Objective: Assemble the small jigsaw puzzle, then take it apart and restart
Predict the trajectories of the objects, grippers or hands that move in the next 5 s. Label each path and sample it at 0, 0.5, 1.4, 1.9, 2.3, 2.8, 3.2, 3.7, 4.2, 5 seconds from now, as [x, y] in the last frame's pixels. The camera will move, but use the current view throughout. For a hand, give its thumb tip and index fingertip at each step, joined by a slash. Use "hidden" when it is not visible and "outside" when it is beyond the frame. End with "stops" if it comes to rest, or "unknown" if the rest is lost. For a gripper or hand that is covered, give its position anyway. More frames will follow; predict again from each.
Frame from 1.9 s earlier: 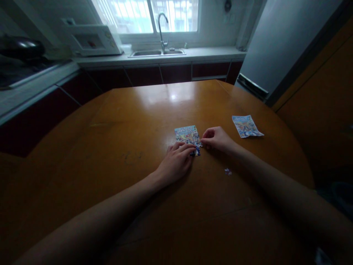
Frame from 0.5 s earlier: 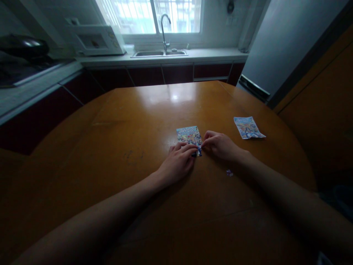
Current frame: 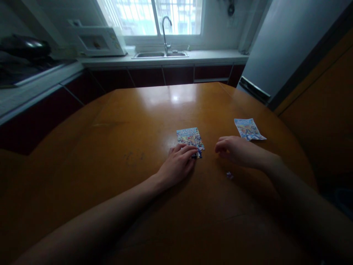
purple and white jigsaw piece: [229, 175] [229, 175] [224, 178] [222, 179] [204, 146] [203, 149] stops
right hand: [223, 152]/[217, 156] [229, 169]/[227, 169] [226, 180]/[227, 179] [226, 181]/[226, 181] [204, 147]/[204, 145] [205, 150]/[202, 150] [204, 151]/[202, 152] stops

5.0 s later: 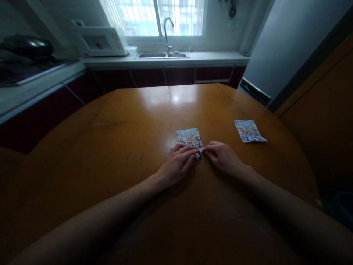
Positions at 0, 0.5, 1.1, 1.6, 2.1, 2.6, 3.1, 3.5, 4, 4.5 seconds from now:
dark blue jigsaw piece: hidden [173, 184] [174, 183] [183, 176] [193, 168] [202, 160] [201, 161] [201, 160] [201, 159] [204, 155]
left hand: [195, 156]/[202, 152] [181, 141]/[187, 144] [179, 140]/[185, 142] [179, 140]/[186, 142] [181, 141]/[186, 144] [202, 164]/[203, 159] [202, 163]/[199, 162] [199, 160]/[199, 161] [198, 159]/[198, 160] [197, 160]/[200, 161]
right hand: [207, 152]/[202, 155] [194, 174]/[188, 175] [181, 196]/[175, 192] [186, 191]/[188, 196] [205, 186]/[200, 189] [204, 163]/[203, 164] [202, 162]/[203, 163] [202, 161]/[203, 162] [204, 163]/[202, 163] [209, 151]/[207, 153]

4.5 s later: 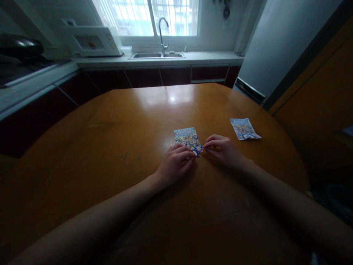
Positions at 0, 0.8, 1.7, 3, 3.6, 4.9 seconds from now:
small cartoon jigsaw puzzle: [188, 141] [188, 141] [188, 141] [185, 143] [205, 141] [248, 132]
paper reference picture: [245, 129] [245, 129] [245, 129] [245, 129] [242, 126] [253, 123]
left hand: [194, 158]/[197, 159] [194, 161]/[198, 162] [194, 161]/[197, 162] [179, 162]/[177, 137] [193, 156]/[193, 133] [243, 146]/[235, 128]
right hand: [205, 149]/[204, 151] [202, 155]/[199, 159] [205, 153]/[199, 157] [197, 157]/[195, 142] [234, 135]/[244, 124] [250, 121]/[247, 116]

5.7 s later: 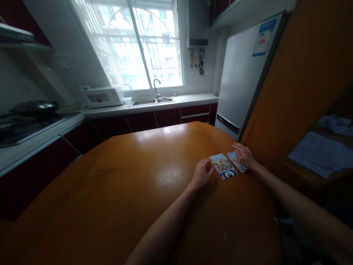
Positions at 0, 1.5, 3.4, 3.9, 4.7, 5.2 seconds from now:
small cartoon jigsaw puzzle: [223, 166] [223, 166] [223, 166] [223, 170] [126, 233] [133, 227]
paper reference picture: [238, 160] [240, 161] hidden [222, 161] [145, 209] [164, 181]
left hand: [213, 168]/[211, 159] [164, 203]/[164, 188] [211, 161]/[211, 162] [209, 160]/[209, 163] [118, 218]/[125, 209] [136, 235]/[137, 199]
right hand: [235, 150]/[231, 145] [196, 173]/[202, 161] unknown

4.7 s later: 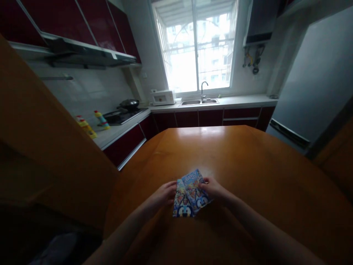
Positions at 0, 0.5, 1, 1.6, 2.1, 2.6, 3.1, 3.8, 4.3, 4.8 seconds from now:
small cartoon jigsaw puzzle: [183, 201] [185, 200] [184, 203] [183, 211] [183, 211] [181, 204] stops
paper reference picture: [196, 189] [211, 172] [183, 175] [152, 178] stops
left hand: [180, 187]/[181, 183] [188, 207]/[188, 179] [186, 207]/[186, 184] [186, 217]/[188, 187] [186, 209]/[183, 189] [185, 183]/[188, 183] [188, 173]/[188, 179] [186, 172]/[190, 172] [183, 172]/[188, 172] [184, 176]/[191, 173]
right hand: [198, 187]/[196, 185] [213, 170]/[214, 168] unknown

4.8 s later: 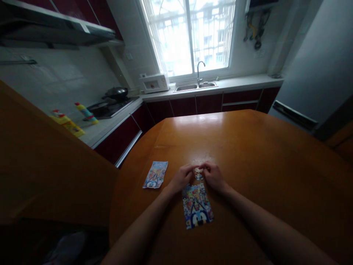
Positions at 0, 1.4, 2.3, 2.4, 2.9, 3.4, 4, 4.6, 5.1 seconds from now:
small cartoon jigsaw puzzle: [197, 205] [204, 198] [203, 201] [203, 202] [202, 199] [203, 199] [202, 200] [201, 201] [202, 198]
left hand: [193, 171]/[199, 167] [193, 183]/[192, 188] [197, 183]/[194, 188] [197, 183]/[194, 188] [192, 177]/[195, 179] [196, 188]/[196, 183] [194, 182]/[198, 182] [198, 185]/[201, 184] [193, 175]/[192, 180]
right hand: [204, 169]/[199, 170] [197, 174]/[193, 175] [196, 180]/[192, 184] [196, 181]/[192, 185] [200, 169]/[197, 169] [207, 166]/[201, 164] [205, 194]/[204, 181] [204, 189]/[202, 181] [201, 177]/[201, 181]

